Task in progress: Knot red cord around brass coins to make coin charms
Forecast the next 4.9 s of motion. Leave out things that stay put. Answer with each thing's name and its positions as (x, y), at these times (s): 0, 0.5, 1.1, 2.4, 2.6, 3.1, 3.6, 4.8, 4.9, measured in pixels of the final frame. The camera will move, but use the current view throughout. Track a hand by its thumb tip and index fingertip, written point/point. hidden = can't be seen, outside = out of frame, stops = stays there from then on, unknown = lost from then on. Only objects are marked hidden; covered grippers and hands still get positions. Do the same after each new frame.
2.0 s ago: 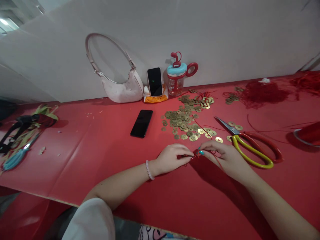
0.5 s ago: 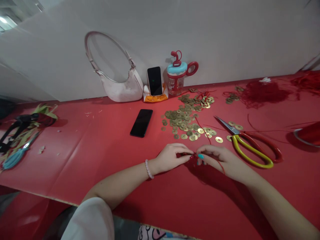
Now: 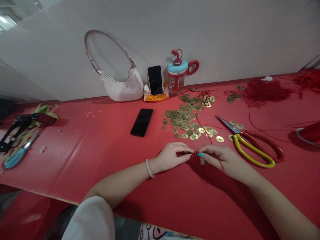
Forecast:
brass coin charm with knotted red cord: (194, 155) (193, 155) (194, 157) (188, 148) (186, 145) (185, 144) (177, 135) (186, 145) (186, 145)
left hand: (192, 156)/(196, 154) (193, 156)/(196, 156) (195, 162)/(199, 162) (191, 149)/(192, 150) (190, 147)/(191, 147) (189, 146)/(190, 145) (178, 135)/(179, 134) (186, 145)/(190, 144) (186, 146)/(190, 145)
right hand: (198, 154)/(200, 160) (201, 156)/(199, 157) (197, 150)/(196, 154) (231, 133)/(229, 127) (207, 165)/(196, 162) (196, 159)/(188, 152) (218, 157)/(216, 155) (197, 157)/(204, 166) (197, 156)/(204, 165)

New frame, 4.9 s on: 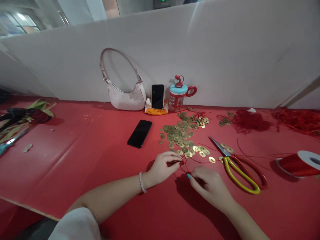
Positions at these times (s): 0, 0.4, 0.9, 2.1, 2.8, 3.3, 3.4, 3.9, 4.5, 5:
brass coin charm with knotted red cord: (181, 162) (183, 168) (182, 170) (187, 177) (187, 188) (189, 192) (189, 193) (190, 185) (186, 168) (185, 167)
left hand: (181, 163)/(185, 162) (182, 169)/(189, 169) (183, 172)/(189, 173) (187, 179)/(191, 180) (186, 189)/(190, 192) (186, 194)/(191, 197) (186, 194)/(191, 198) (188, 186)/(192, 187) (184, 169)/(189, 168) (184, 168)/(188, 167)
right hand: (190, 174)/(196, 185) (192, 171)/(189, 170) (191, 173)/(186, 170) (242, 155)/(248, 156) (243, 159)/(246, 155) (204, 170)/(199, 163) (201, 170)/(198, 166) (193, 171)/(191, 169) (193, 175)/(189, 177) (192, 173)/(189, 173)

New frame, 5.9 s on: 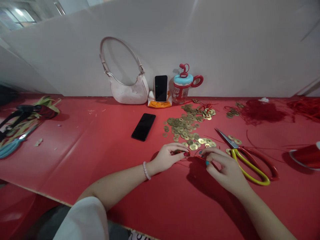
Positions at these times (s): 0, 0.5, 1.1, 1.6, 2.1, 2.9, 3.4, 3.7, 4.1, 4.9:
brass coin charm with knotted red cord: (187, 154) (190, 160) (190, 162) (191, 162) (191, 163) (193, 174) (193, 170) (189, 161) stops
left hand: (187, 154)/(190, 153) (191, 162)/(195, 162) (192, 164)/(196, 164) (192, 164)/(195, 163) (191, 166)/(195, 166) (192, 176)/(198, 178) (192, 170)/(196, 170) (190, 162)/(193, 162) stops
right hand: (209, 162)/(209, 167) (206, 158)/(197, 150) (200, 162)/(193, 160) (201, 162)/(195, 161) (200, 163)/(194, 161) (200, 162)/(194, 161) (203, 159)/(197, 155) (198, 167)/(196, 167) (200, 166)/(199, 170) (198, 166)/(196, 166)

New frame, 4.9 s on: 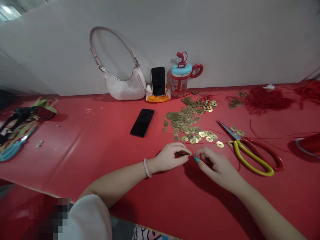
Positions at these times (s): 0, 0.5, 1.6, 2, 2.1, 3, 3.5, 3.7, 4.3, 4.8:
brass coin charm with knotted red cord: (189, 155) (190, 155) (191, 156) (191, 158) (191, 158) (191, 158) (194, 168) (194, 165) (183, 143) (181, 142)
left hand: (190, 157)/(193, 158) (190, 156)/(193, 157) (189, 158)/(195, 158) (189, 157)/(195, 157) (189, 157)/(194, 157) (189, 157)/(195, 157) (193, 169)/(198, 170) (194, 167)/(198, 168) (184, 144)/(188, 142) (182, 143)/(185, 140)
right hand: (199, 160)/(196, 160) (198, 159)/(196, 159) (202, 161)/(193, 160) (203, 157)/(197, 159) (202, 158)/(197, 161) (202, 161)/(198, 161) (201, 156)/(196, 155) (201, 155)/(199, 158) (219, 158)/(210, 139) (271, 140)/(251, 135)

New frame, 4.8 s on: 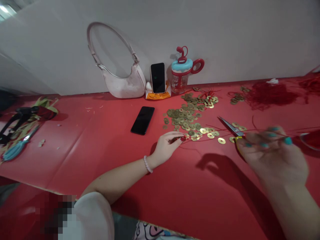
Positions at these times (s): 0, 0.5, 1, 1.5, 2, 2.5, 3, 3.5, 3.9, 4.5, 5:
brass coin charm with knotted red cord: (182, 139) (184, 141) (188, 146) (189, 147) (190, 150) (191, 151) (191, 153) (192, 154) (193, 154) (193, 167) (193, 166)
left hand: (183, 140)/(186, 137) (184, 142)/(189, 139) (188, 146)/(193, 145) (188, 146)/(193, 145) (189, 150)/(194, 149) (190, 152)/(195, 151) (191, 155)/(196, 155) (191, 156)/(197, 157) (191, 155)/(197, 156) (194, 166)/(198, 169) (193, 165)/(199, 170)
right hand: (275, 134)/(254, 130) (196, 157)/(200, 165) (198, 153)/(195, 154) (197, 156)/(193, 146) (199, 153)/(191, 147) (198, 154)/(192, 148) (199, 156)/(195, 155) (198, 158)/(197, 158) (201, 156)/(203, 156) (248, 133)/(254, 134) (211, 140)/(211, 141)

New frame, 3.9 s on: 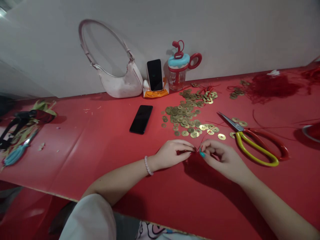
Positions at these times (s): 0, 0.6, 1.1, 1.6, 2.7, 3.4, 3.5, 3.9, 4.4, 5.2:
brass coin charm with knotted red cord: (193, 151) (192, 165) (193, 164) (188, 144) (187, 144) (186, 144) (186, 144) (186, 143) (186, 143) (188, 149)
left hand: (191, 153)/(197, 154) (194, 164)/(198, 167) (193, 164)/(198, 168) (190, 145)/(193, 145) (190, 145)/(193, 147) (190, 143)/(192, 144) (190, 143)/(192, 144) (191, 143)/(191, 145) (190, 143)/(192, 144) (194, 149)/(195, 150)
right hand: (201, 153)/(202, 153) (248, 128)/(255, 129) (210, 137)/(211, 138) (200, 151)/(196, 142) (207, 157)/(193, 149) (209, 160)/(191, 146) (209, 160)/(191, 146) (210, 162)/(190, 145) (207, 159)/(190, 144) (201, 146)/(196, 147)

